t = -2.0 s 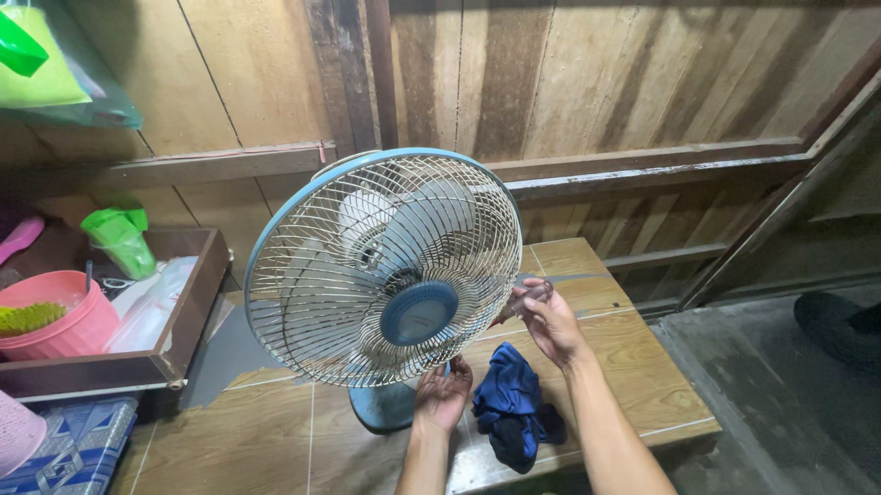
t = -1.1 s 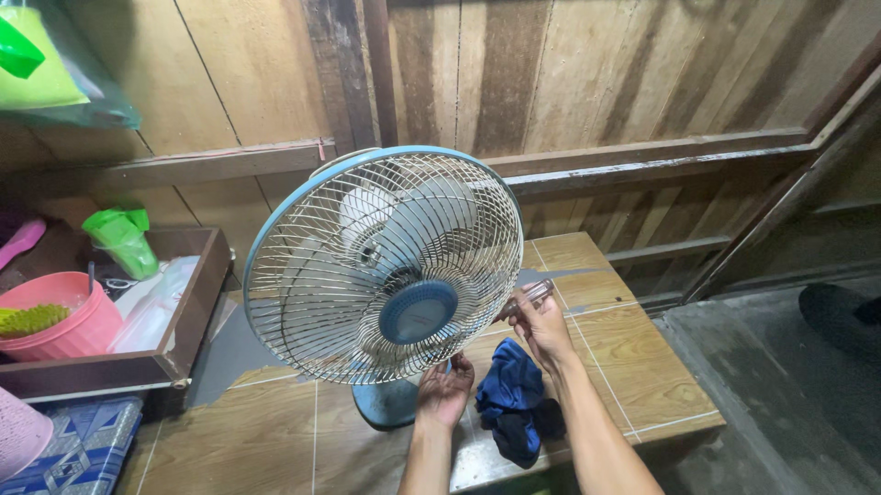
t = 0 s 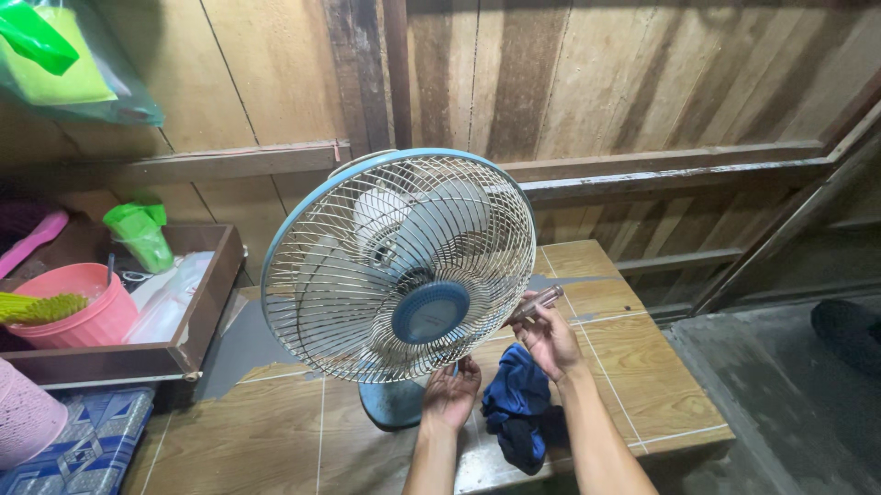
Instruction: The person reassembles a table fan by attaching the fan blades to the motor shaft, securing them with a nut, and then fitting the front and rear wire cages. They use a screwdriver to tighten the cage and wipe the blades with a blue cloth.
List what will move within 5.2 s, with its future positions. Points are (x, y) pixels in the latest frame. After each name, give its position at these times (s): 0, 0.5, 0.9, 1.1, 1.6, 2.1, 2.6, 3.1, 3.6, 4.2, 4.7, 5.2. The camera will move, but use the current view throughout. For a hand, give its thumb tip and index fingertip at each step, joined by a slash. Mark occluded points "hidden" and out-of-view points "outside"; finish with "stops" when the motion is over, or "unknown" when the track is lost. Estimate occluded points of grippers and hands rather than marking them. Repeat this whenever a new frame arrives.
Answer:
screwdriver with brown and red handle: (530, 307) (530, 307) (529, 305) (528, 309) (530, 310) (529, 313) (530, 319) (529, 315) (532, 324) (553, 320) (553, 370) (551, 379)
right hand: (539, 307)/(527, 299) (531, 300)/(524, 299) (531, 306)/(523, 298) (530, 306)/(522, 299) (532, 308)/(523, 302) (533, 312)/(521, 300) (531, 310)/(521, 307) (529, 312)/(519, 309) (540, 315)/(530, 316) (568, 309)/(566, 309) (551, 376)/(563, 376) (551, 396)/(562, 390)

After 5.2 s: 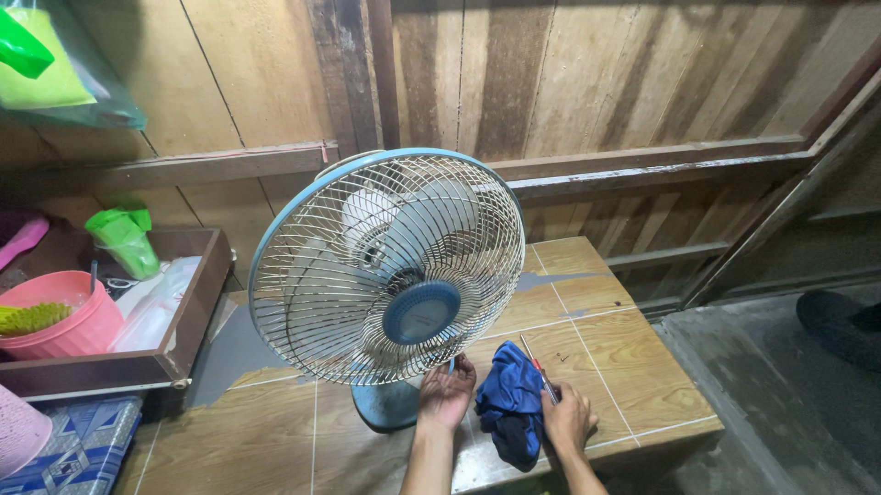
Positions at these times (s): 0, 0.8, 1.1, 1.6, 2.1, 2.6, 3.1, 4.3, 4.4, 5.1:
front wire fan cage with blue hub: (395, 275) (395, 275) (395, 275) (395, 275) (403, 270) (401, 272) (402, 275) (410, 312) (410, 320) (401, 394)
blue plastic cage rim ring: (387, 265) (391, 265) (395, 266) (395, 266) (397, 263) (395, 267) (396, 267) (402, 300) (402, 310) (396, 367)
left hand: (437, 361)/(448, 350) (440, 355)/(450, 347) (442, 368)/(450, 354) (441, 361)/(448, 364) (308, 389)/(290, 340) (347, 369)/(289, 335) (349, 374)/(286, 337) (354, 415)/(284, 378) (355, 423)/(284, 386) (281, 465)/(298, 441)
right hand: (543, 393)/(554, 388) (469, 339)/(461, 330) (479, 341)/(469, 333) (481, 344)/(459, 331) (479, 341)/(463, 327) (473, 336)/(478, 313) (471, 342)/(494, 302) (482, 381)/(510, 315) (483, 389)/(512, 320) (500, 438)/(510, 371)

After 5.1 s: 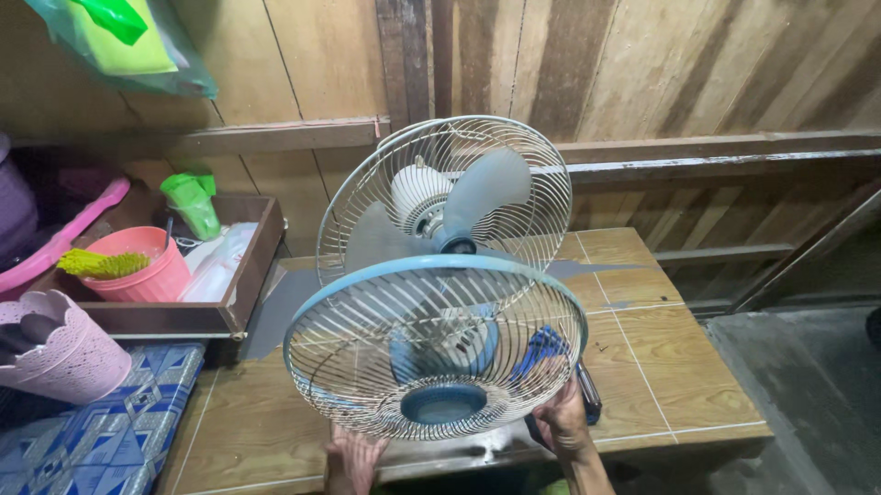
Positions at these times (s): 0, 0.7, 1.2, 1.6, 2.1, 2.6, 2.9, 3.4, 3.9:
front wire fan cage with blue hub: (438, 364) (389, 430) (389, 433) (403, 418) (375, 422) (349, 417) (326, 406) (315, 397) (324, 393)
blue plastic cage rim ring: (435, 338) (363, 448) (366, 454) (374, 455) (350, 457) (348, 451) (349, 444) (370, 434) (369, 420)
left hand: (326, 418)/(340, 401) (288, 411)/(316, 399) (250, 402)/(298, 389) (254, 386)/(305, 389) (250, 419)/(295, 412) (242, 480)/(283, 456) outside/(273, 466) (278, 485)/(294, 462) (278, 470)/(302, 460)
right hand: (535, 411)/(547, 350) (507, 468)/(521, 422) (485, 475)/(515, 436) (482, 460)/(520, 431) (457, 465)/(482, 439) (440, 420)/(449, 371) (428, 408)/(430, 376) (451, 387)/(444, 391) (442, 386)/(434, 389)

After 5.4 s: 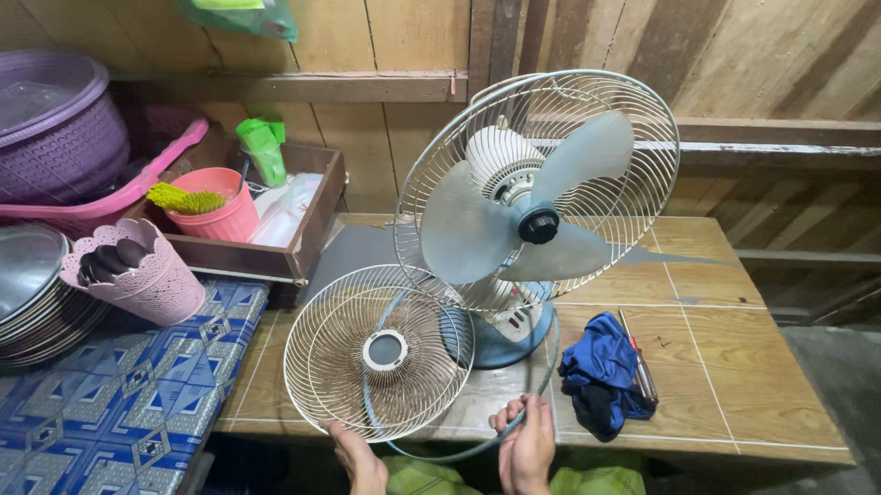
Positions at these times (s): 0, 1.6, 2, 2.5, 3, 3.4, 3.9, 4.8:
front wire fan cage with blue hub: (383, 351) (355, 339) stops
blue plastic cage rim ring: (461, 368) (565, 399) (572, 400) (656, 425) (485, 415) (382, 358) (351, 344) (355, 335)
left hand: (328, 420)/(349, 415) (303, 406)/(316, 411) (459, 430)/(457, 425) (484, 462)/(483, 453) unknown
right hand: (535, 398)/(523, 400) (705, 440)/(697, 454) (714, 415)/(701, 422) (786, 436)/(760, 428) (594, 395)/(571, 391) (472, 334)/(461, 338) (436, 327)/(432, 329) (439, 354)/(459, 339)

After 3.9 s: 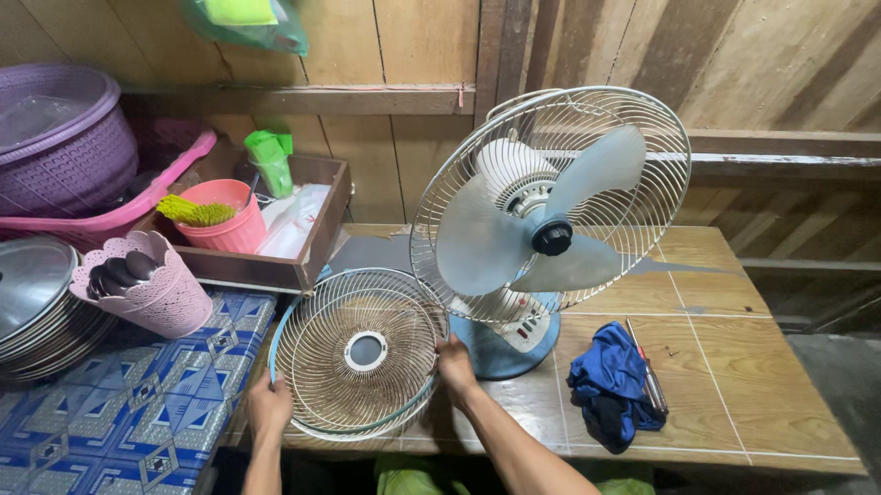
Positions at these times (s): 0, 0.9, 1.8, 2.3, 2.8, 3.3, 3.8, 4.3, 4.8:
blue cloth: (614, 384) (614, 384) (602, 368) (550, 385) (580, 405) (575, 394) (577, 320) (485, 294) (480, 288)
left hand: (282, 369)/(270, 364) (290, 378)/(263, 373) (529, 428)/(514, 409) (542, 373)/(564, 377) (582, 438)/(575, 399) (562, 392)/(544, 352) (467, 309)/(447, 294) (457, 292)/(453, 276) (454, 307)/(453, 290)
right hand: (441, 335)/(437, 337) (445, 362)/(464, 347) (603, 385)/(620, 355) (549, 421)/(570, 378) (581, 414)/(591, 381) (560, 406)/(587, 372) (546, 339)/(602, 298) (476, 315)/(497, 269) (474, 310)/(489, 265)

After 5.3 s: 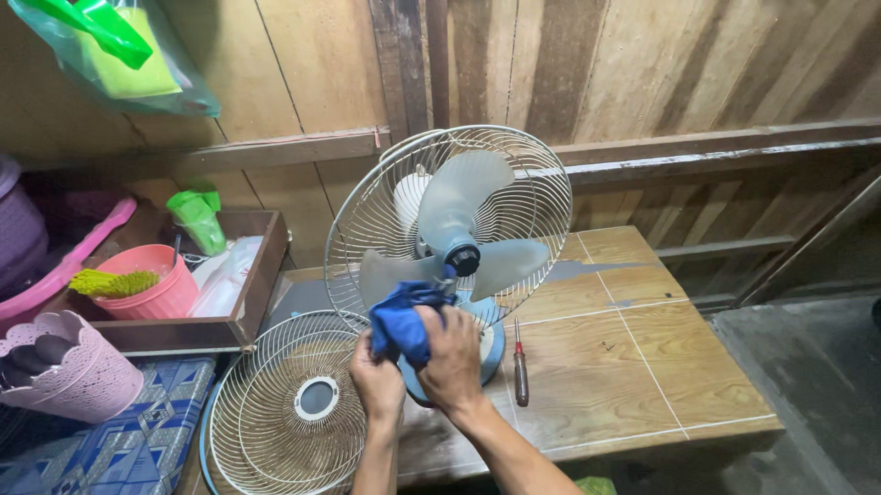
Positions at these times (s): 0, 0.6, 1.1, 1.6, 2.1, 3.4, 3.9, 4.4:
blue cloth: (407, 318) (434, 312) (440, 315) (497, 285) (466, 302) (406, 303) (407, 318) (463, 300)
left hand: (391, 337)/(387, 322) (402, 344)/(405, 330) (405, 349)/(401, 328) (379, 313)/(380, 301) (381, 316)/(382, 306) (386, 328)/(389, 314) (401, 352)/(403, 331) (396, 306)/(401, 306)
right hand: (411, 342)/(417, 298) (429, 338)/(437, 295) (439, 344)/(446, 302) (477, 297)/(509, 269) (452, 315)/(477, 287) (403, 329)/(406, 289) (413, 340)/(415, 307) (449, 320)/(484, 275)

